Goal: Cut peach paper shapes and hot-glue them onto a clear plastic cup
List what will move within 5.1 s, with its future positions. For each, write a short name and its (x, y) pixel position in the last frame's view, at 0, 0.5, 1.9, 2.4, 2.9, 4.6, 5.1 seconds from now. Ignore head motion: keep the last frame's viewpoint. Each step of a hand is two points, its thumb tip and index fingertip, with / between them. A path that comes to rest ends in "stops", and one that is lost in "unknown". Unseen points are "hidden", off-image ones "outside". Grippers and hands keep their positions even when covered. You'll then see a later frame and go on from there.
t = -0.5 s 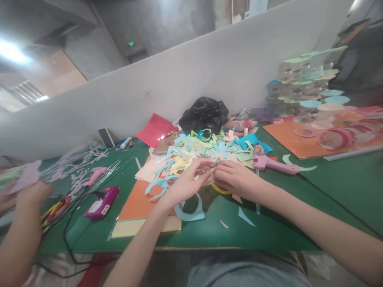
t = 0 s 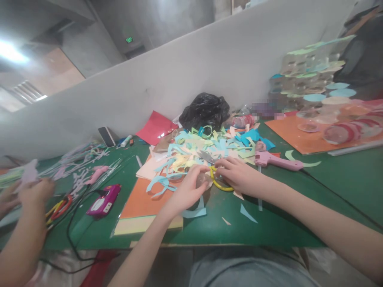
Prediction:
clear plastic cup: hidden hidden hidden (235, 111) (227, 102) (194, 157) (194, 157)
pink hot glue gun: (276, 161) (276, 161) (276, 161) (276, 161) (276, 161) (269, 159) (282, 141)
left hand: (207, 182)/(210, 173) (208, 178)/(211, 171) (186, 158)/(189, 163) (185, 155)/(188, 163) (187, 155)/(190, 158) (200, 159)/(189, 149) (200, 158)/(190, 148)
right hand: (224, 175)/(218, 178) (229, 172)/(219, 176) (236, 106)/(236, 104) (238, 113)/(240, 112) (229, 97)/(229, 103) (271, 160)/(268, 155) (266, 151)/(279, 161)

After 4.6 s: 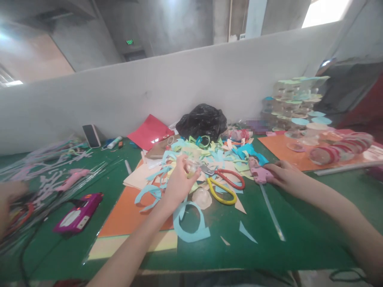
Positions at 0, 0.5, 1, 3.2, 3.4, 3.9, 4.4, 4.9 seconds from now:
pink hot glue gun: (263, 174) (278, 159) (240, 194) (235, 196) (233, 197) (239, 194) stops
right hand: (266, 175)/(262, 170) (265, 168)/(276, 178) (233, 207)/(236, 214) (229, 207)/(226, 208) (228, 208)/(222, 206) (233, 207)/(243, 219) (233, 208)/(249, 221) (232, 207)/(245, 218)

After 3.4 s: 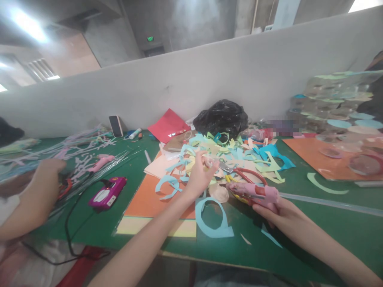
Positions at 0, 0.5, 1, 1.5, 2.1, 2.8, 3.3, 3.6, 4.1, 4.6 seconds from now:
right hand: (250, 205)/(241, 202) (253, 205)/(263, 218) (254, 206)/(272, 222) (253, 205)/(266, 218) (253, 205)/(274, 222) (255, 206)/(276, 224) (253, 206)/(253, 210) (251, 207)/(255, 217) (253, 207)/(276, 226) (252, 205)/(267, 224)

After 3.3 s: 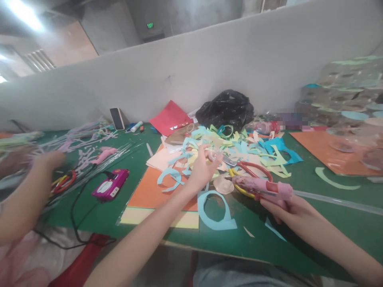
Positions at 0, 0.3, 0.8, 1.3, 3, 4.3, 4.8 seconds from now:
clear plastic cup: (212, 155) (213, 155) (213, 156) (213, 155) (222, 155) (223, 172) (223, 173)
pink hot glue gun: (269, 189) (267, 189) (266, 188) (268, 189) hidden (325, 169) (325, 169)
left hand: (222, 156)/(212, 148) (222, 156)/(212, 148) (222, 156)/(212, 149) (221, 156)/(212, 149) (227, 163)/(217, 145) (213, 173)/(220, 163) (207, 173)/(221, 164)
right hand: (257, 200)/(257, 204) (254, 201)/(258, 210) (257, 201)/(280, 219) (256, 199)/(271, 217) unknown

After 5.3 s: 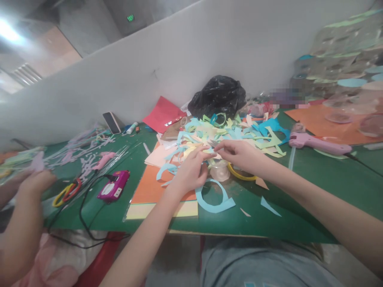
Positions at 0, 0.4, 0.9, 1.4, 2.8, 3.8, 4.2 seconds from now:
left hand: (202, 165)/(214, 157) (204, 166)/(215, 157) (208, 167)/(213, 159) (209, 165)/(212, 160) (206, 168)/(212, 160) (164, 156)/(153, 152) (163, 156)/(150, 151)
right hand: (219, 152)/(215, 154) (219, 152)/(216, 155) (219, 153)/(214, 154) (217, 152)/(212, 157) (217, 151)/(216, 160) (226, 140)/(230, 150) (224, 142)/(228, 149)

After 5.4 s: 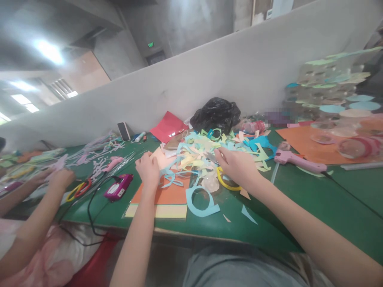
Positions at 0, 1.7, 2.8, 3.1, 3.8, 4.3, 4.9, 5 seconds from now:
peach paper piece: (162, 159) (202, 144) (208, 150) stops
right hand: (217, 153)/(222, 160) (214, 147)/(213, 148) (217, 147)/(217, 150) (217, 147)/(217, 148) (214, 147)/(219, 154) (214, 146)/(219, 154) (216, 144)/(220, 151) (217, 145)/(220, 151)

